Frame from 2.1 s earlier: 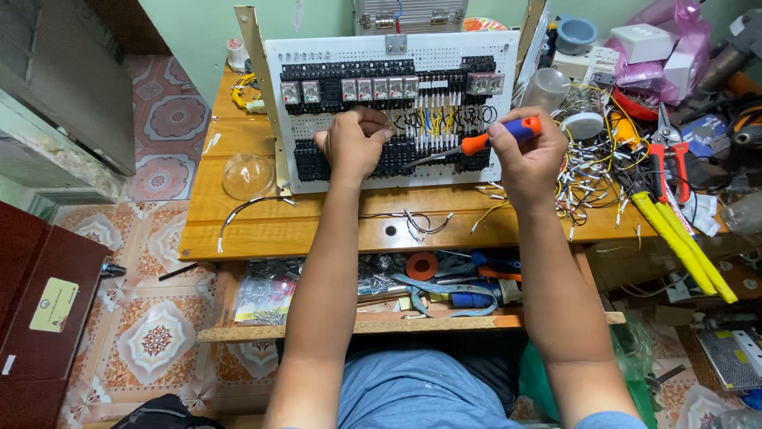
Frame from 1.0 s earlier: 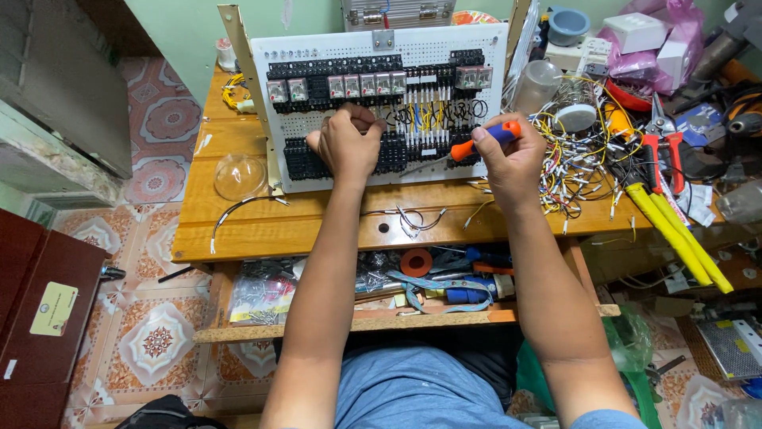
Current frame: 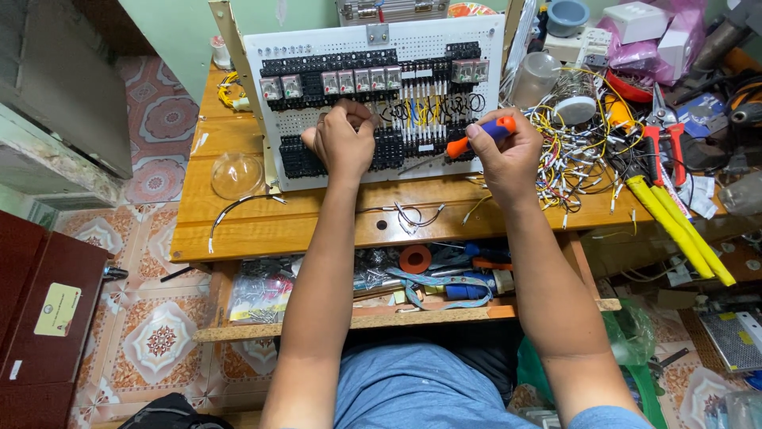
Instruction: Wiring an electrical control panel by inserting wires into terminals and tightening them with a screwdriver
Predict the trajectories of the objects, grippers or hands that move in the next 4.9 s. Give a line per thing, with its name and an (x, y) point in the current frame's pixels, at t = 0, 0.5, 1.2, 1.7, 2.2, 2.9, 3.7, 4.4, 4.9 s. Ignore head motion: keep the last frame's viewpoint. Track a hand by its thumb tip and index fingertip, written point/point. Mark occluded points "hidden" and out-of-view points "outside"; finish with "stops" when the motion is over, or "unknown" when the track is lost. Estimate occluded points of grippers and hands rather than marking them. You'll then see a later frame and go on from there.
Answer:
orange and blue screwdriver: (460, 147) (458, 148) (458, 147) (456, 148) (457, 148) (457, 148) (428, 151) (397, 145) (393, 148)
right hand: (471, 124)/(480, 123) (471, 125)/(481, 125) (470, 124)/(479, 124) (467, 126)/(477, 127) (468, 125)/(477, 125) (469, 126)/(478, 125) (432, 163)/(443, 149) (384, 162)/(385, 160) (381, 163)/(375, 156)

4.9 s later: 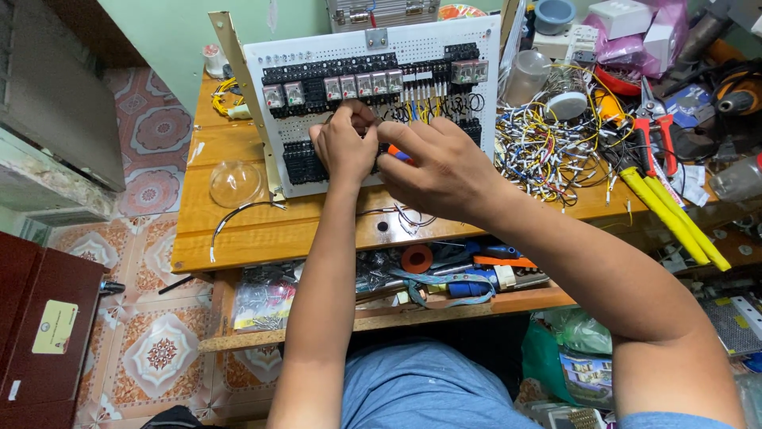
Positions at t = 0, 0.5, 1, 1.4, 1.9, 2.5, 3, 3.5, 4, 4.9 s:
right hand: (382, 166)/(377, 159) (401, 161)/(368, 154) (409, 166)/(392, 162) (416, 158)/(410, 158) (413, 159)/(409, 161) (414, 161)/(411, 166) (394, 169)/(385, 155) (391, 162)/(390, 145) (381, 165)/(383, 148) (391, 178)/(384, 163)

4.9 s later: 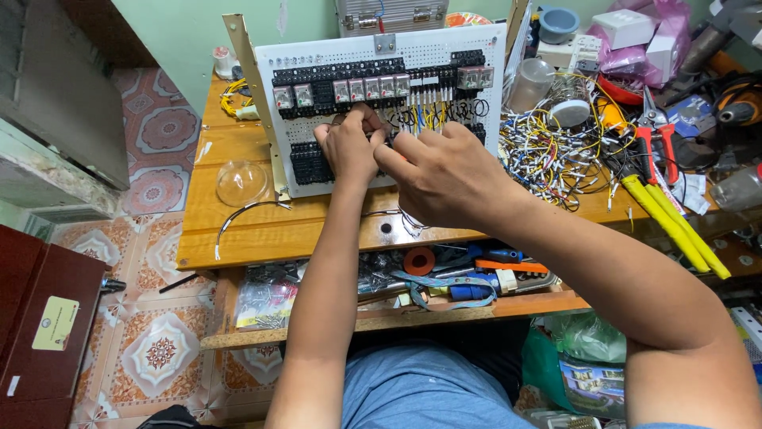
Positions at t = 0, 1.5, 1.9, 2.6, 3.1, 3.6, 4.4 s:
right hand: (398, 179)/(391, 163) (522, 118)/(524, 122) (516, 121)/(518, 126) (508, 122)/(511, 129) stops

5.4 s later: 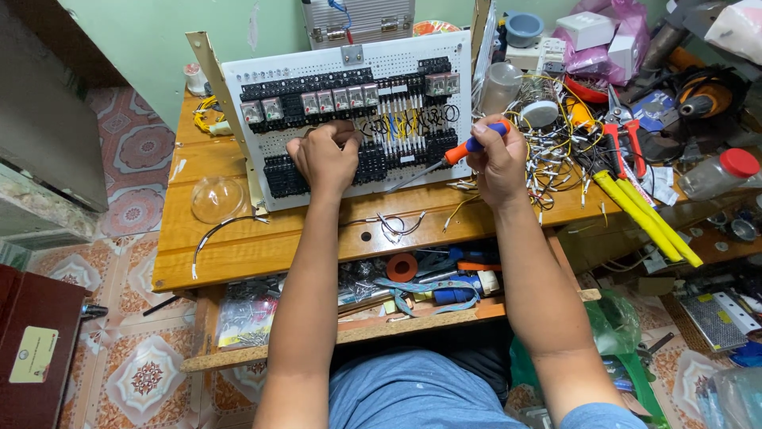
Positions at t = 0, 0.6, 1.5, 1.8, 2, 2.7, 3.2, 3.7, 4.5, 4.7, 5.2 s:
orange and blue screwdriver: (456, 154) (458, 154) (549, 135) (449, 212) (420, 223) (426, 168) (415, 187) (429, 187) (427, 181) stops
short dark jumper wire with white ends: (402, 232) (402, 232) (402, 232) (402, 232) (400, 232) (392, 170) (387, 182) (394, 197) stops
left hand: (355, 137)/(353, 129) (356, 140)/(352, 128) (358, 135)/(354, 131) (355, 138)/(350, 131) (353, 137)/(348, 131) (382, 171)/(396, 174) (388, 192)/(390, 175) (394, 201)/(395, 196) (386, 188)/(395, 183) stops
right hand: (475, 124)/(475, 132) (479, 124)/(478, 132) (537, 144)/(537, 142) (449, 223)/(442, 210) (421, 233)/(418, 222) (405, 166)/(398, 162) (396, 187)/(394, 181) (403, 196)/(405, 202) (395, 179)/(399, 187) stops

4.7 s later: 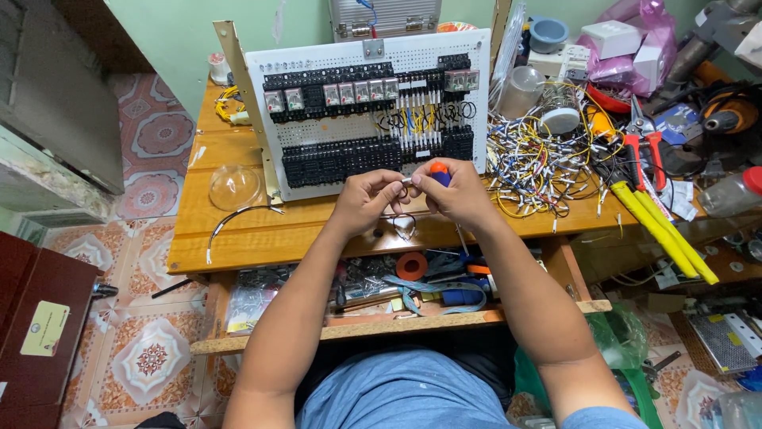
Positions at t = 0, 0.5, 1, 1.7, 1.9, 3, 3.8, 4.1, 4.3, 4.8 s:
orange and blue screwdriver: (442, 179) (441, 181) (438, 184) (439, 183) (441, 181) (429, 192) (442, 181) (444, 182) (442, 182) (437, 184)
short dark jumper wire with white ends: (407, 191) (405, 190) (404, 196) (400, 197) (400, 194) (401, 186) (401, 177) (361, 127) (365, 125) (369, 126)
left hand: (399, 185)/(408, 182) (398, 186)/(407, 184) (405, 188)/(405, 186) (398, 179)/(407, 191) (397, 182)/(406, 182) (399, 179)/(402, 173) (397, 175)/(395, 167) (358, 132)/(354, 127) (363, 130)/(357, 125) (366, 128)/(362, 125)
right hand: (413, 179)/(412, 182) (413, 182)/(411, 183) (414, 190)/(411, 192) (413, 185)/(411, 187) (414, 183)/(413, 186) (400, 202)/(404, 195) (411, 179)/(412, 178) (413, 178)/(413, 175) (410, 179)/(411, 176) (409, 185)/(409, 179)

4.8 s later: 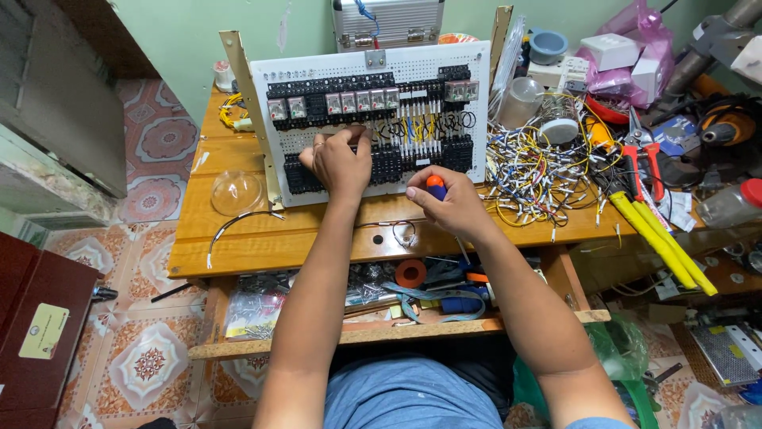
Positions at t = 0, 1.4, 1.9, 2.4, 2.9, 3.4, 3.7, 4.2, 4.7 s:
orange and blue screwdriver: (437, 192) (429, 201) (444, 145) (406, 133) (389, 133) (371, 122) (377, 124) (386, 127) (388, 122)
right hand: (409, 192)/(409, 187) (407, 204)/(401, 198) (403, 158)/(411, 142) (378, 129)/(388, 134) (372, 127)/(377, 133) (376, 127)/(366, 110) (363, 122)/(374, 113) (369, 119)/(374, 111) (371, 116)/(376, 108)

